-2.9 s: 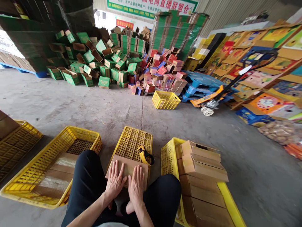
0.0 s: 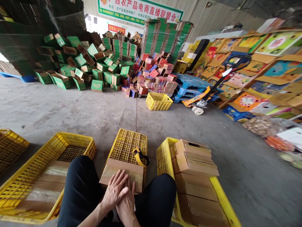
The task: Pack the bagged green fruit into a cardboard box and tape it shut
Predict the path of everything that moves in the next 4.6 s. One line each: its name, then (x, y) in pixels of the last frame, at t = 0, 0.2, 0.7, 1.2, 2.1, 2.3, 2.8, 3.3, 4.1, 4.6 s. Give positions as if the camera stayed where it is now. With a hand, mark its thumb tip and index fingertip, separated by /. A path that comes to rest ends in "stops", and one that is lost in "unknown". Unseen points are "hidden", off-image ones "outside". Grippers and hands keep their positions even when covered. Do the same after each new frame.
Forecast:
taped brown cardboard box: (122, 175) (123, 174) (125, 174) (124, 177) (124, 176) (122, 174) (130, 180) (121, 173) stops
left hand: (127, 188)/(128, 175) (122, 187)/(123, 173) (119, 175)/(118, 164) (119, 177)/(115, 164) (117, 170)/(105, 160) (113, 167)/(102, 160) (116, 173)/(117, 169) (115, 183)/(116, 166) (115, 179)/(117, 164) (114, 178)/(117, 166)
right hand: (115, 191)/(118, 177) (124, 187)/(125, 176) (131, 179)/(137, 168) (135, 189)/(142, 179) (137, 178)/(144, 169) (136, 176)/(143, 165) (119, 190)/(130, 172) (110, 188)/(114, 169) (120, 186)/(124, 166) (122, 189)/(126, 166)

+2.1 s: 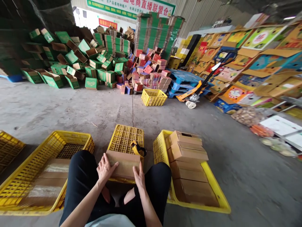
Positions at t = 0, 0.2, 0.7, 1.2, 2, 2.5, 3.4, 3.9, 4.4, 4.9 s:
taped brown cardboard box: (123, 166) (121, 164) (129, 167) (120, 161) (120, 161) (121, 161) (121, 161) (121, 161) stops
left hand: (116, 161)/(104, 153) (113, 158)/(102, 153) (116, 163)/(116, 160) (116, 170)/(116, 155) (115, 167)/(116, 154) (114, 166)/(116, 155) (113, 165)/(115, 155) (113, 166)/(116, 155) (114, 166)/(116, 156) (112, 169)/(114, 158)
right hand: (135, 166)/(141, 158) (134, 164)/(140, 154) (119, 175)/(128, 159) (111, 175)/(114, 157) (120, 173)/(123, 154) (122, 175)/(125, 155) (127, 156)/(129, 146) (128, 151)/(128, 146) (127, 162)/(131, 151) (132, 163)/(130, 155)

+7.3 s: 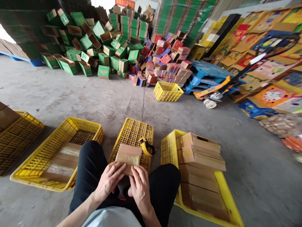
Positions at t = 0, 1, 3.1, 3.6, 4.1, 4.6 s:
taped brown cardboard box: (128, 160) (130, 160) (117, 160) (132, 163) stops
left hand: (121, 174)/(125, 165) (128, 175)/(133, 162) (105, 166)/(103, 150) (120, 165)/(115, 152) (124, 176)/(124, 162) (120, 175)/(127, 165)

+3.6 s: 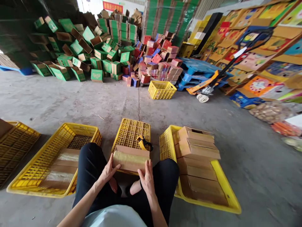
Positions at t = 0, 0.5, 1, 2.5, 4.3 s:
left hand: (119, 164)/(113, 152) (123, 174)/(122, 160) (120, 174)/(126, 163) (120, 158)/(122, 151) (113, 163)/(119, 154)
right hand: (141, 169)/(146, 160) (133, 173)/(139, 163) (129, 172)/(127, 163) (136, 162)/(135, 155) (111, 169)/(109, 164)

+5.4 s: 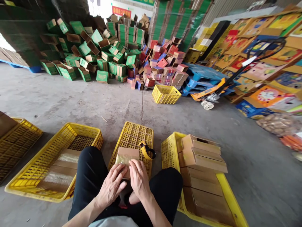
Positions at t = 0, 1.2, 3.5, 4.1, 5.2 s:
taped brown cardboard box: (127, 162) (128, 165) (121, 164) (131, 168) (132, 167)
left hand: (126, 184)/(128, 168) (124, 185)/(127, 170) (107, 162)/(106, 153) (119, 170)/(119, 159) (118, 162)/(113, 153)
right hand: (133, 168)/(127, 162) (139, 165)/(135, 157) unknown

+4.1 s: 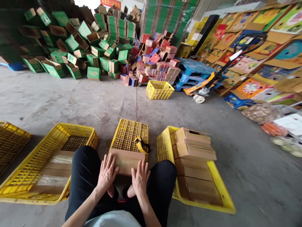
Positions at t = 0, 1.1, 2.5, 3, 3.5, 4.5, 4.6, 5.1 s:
taped brown cardboard box: (127, 163) (128, 162) (73, 132) (78, 139) (71, 134) hidden hidden hidden
brown cardboard box with loose flaps: (195, 151) (195, 151) (195, 151) (195, 151) (195, 151) (195, 151) (195, 151) (200, 159)
left hand: (116, 166)/(114, 155) (114, 158)/(109, 151) (61, 128)/(62, 131) (74, 139)/(66, 137) (75, 155)/(77, 154) (171, 158)/(169, 154) (183, 156)/(181, 156) (191, 148)/(192, 152)

